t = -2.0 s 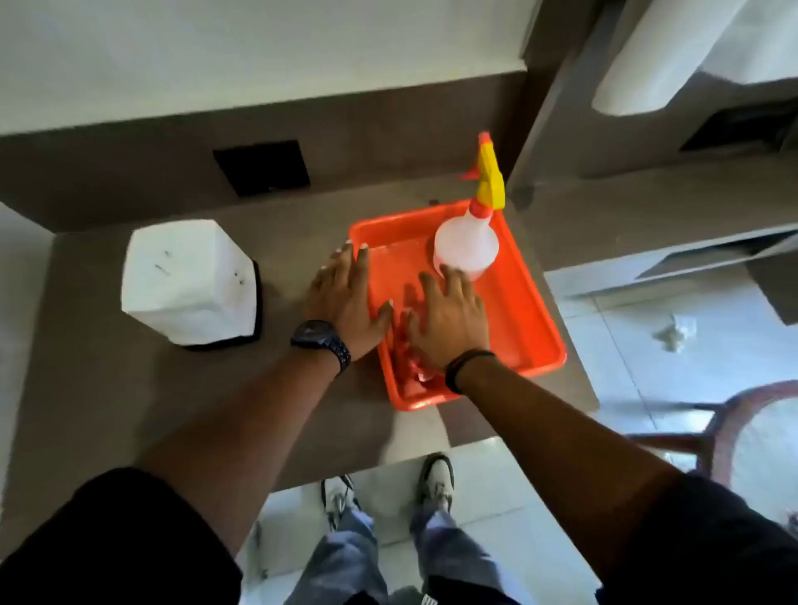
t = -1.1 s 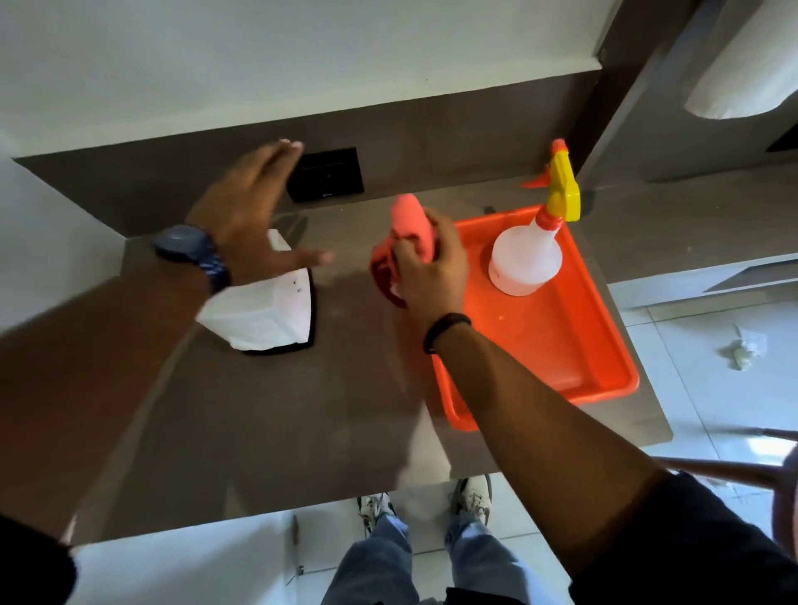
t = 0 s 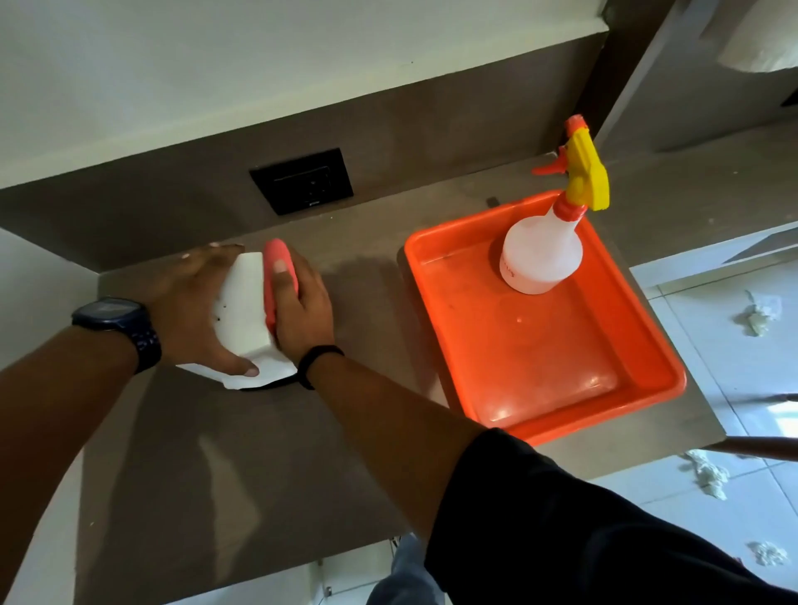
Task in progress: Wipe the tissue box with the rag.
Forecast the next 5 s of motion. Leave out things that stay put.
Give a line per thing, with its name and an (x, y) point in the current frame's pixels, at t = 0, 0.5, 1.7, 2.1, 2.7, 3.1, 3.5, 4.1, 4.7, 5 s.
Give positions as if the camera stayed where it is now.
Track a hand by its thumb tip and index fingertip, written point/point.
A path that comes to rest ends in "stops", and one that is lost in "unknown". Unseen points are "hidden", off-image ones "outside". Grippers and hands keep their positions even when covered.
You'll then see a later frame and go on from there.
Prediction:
red-orange rag: (278, 277) (270, 285) (263, 285) (281, 313) (287, 303) (299, 287) (210, 296) (228, 265) (229, 261) (230, 272)
white tissue box with black base: (241, 322) (238, 322) (235, 323) (235, 323) (235, 323) (246, 317) (216, 333) (223, 327) stops
left hand: (257, 373)/(243, 255) (256, 379)/(249, 262) (257, 377)/(251, 266) (254, 377)/(245, 249) (258, 373)/(240, 246) (275, 362)/(241, 240) (230, 376)/(216, 264) (246, 369)/(218, 271) (252, 363)/(211, 268) (253, 361)/(218, 267)
right hand: (278, 263)/(282, 247) (264, 270)/(271, 251) (261, 257)/(260, 247) (280, 291)/(284, 285) (282, 278)/(286, 283) (298, 239)/(287, 252) (175, 277)/(195, 254) (195, 305)/(200, 273) (183, 284)/(196, 262) (215, 309)/(216, 282)

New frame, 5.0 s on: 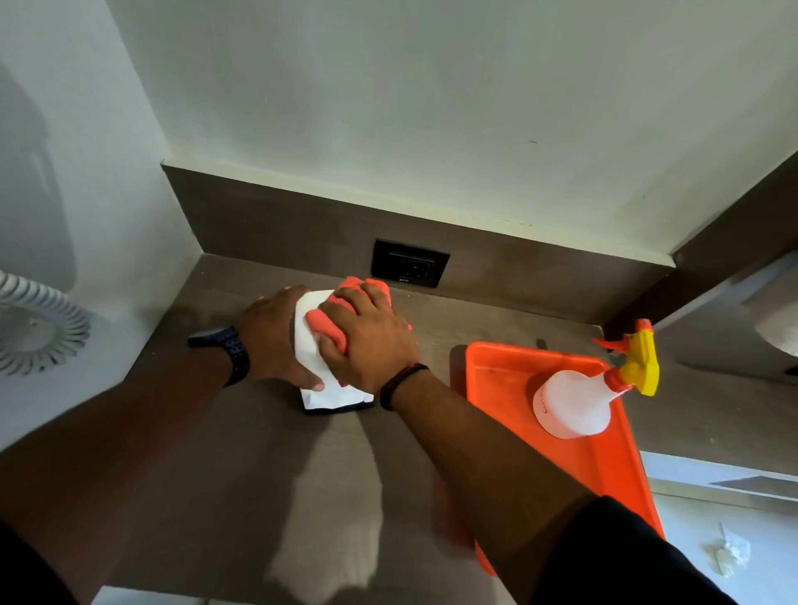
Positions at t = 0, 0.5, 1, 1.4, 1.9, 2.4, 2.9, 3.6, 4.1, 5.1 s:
red-orange rag: (349, 312) (351, 314) (355, 309) (355, 308) (367, 303) (435, 328) (419, 347) (373, 353) (379, 328) (370, 346)
left hand: (329, 388)/(329, 300) (342, 387)/(344, 311) (345, 387)/(339, 304) (346, 382)/(333, 302) (366, 360)/(314, 303) (320, 366)/(333, 280) (392, 346)/(329, 265) (334, 384)/(349, 282) stops
right hand: (321, 333)/(324, 311) (313, 332)/(320, 318) (321, 325)/(327, 311) (315, 319)/(323, 307) (367, 293)/(364, 291) (450, 302)/(441, 304) (428, 322)/(423, 319) (379, 327)/(380, 326) (388, 299)/(377, 304) (383, 323)/(380, 322)

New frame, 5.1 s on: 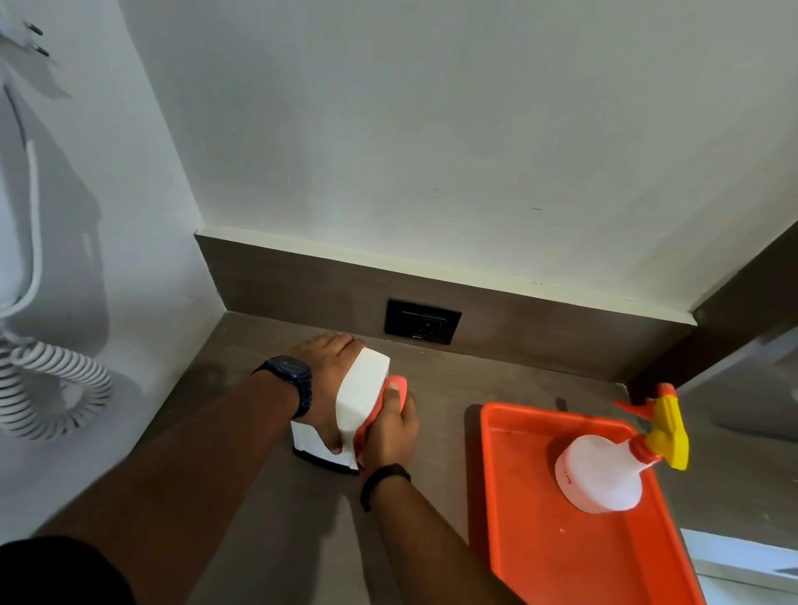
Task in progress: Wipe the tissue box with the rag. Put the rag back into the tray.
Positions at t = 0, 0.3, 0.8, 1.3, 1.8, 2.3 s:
red-orange rag: (382, 407) (388, 396) (387, 379) (382, 437) (558, 471) (536, 527)
left hand: (343, 445)/(361, 340) (344, 445)/(359, 340) (343, 445)/(359, 349) (348, 455)/(357, 352) (454, 473)/(430, 355) outside/(512, 462)
right hand: (394, 383)/(392, 381) (397, 372)/(394, 375) (394, 354)/(390, 355) (398, 392)/(378, 400) (566, 430)/(550, 428) (503, 533)/(509, 492)

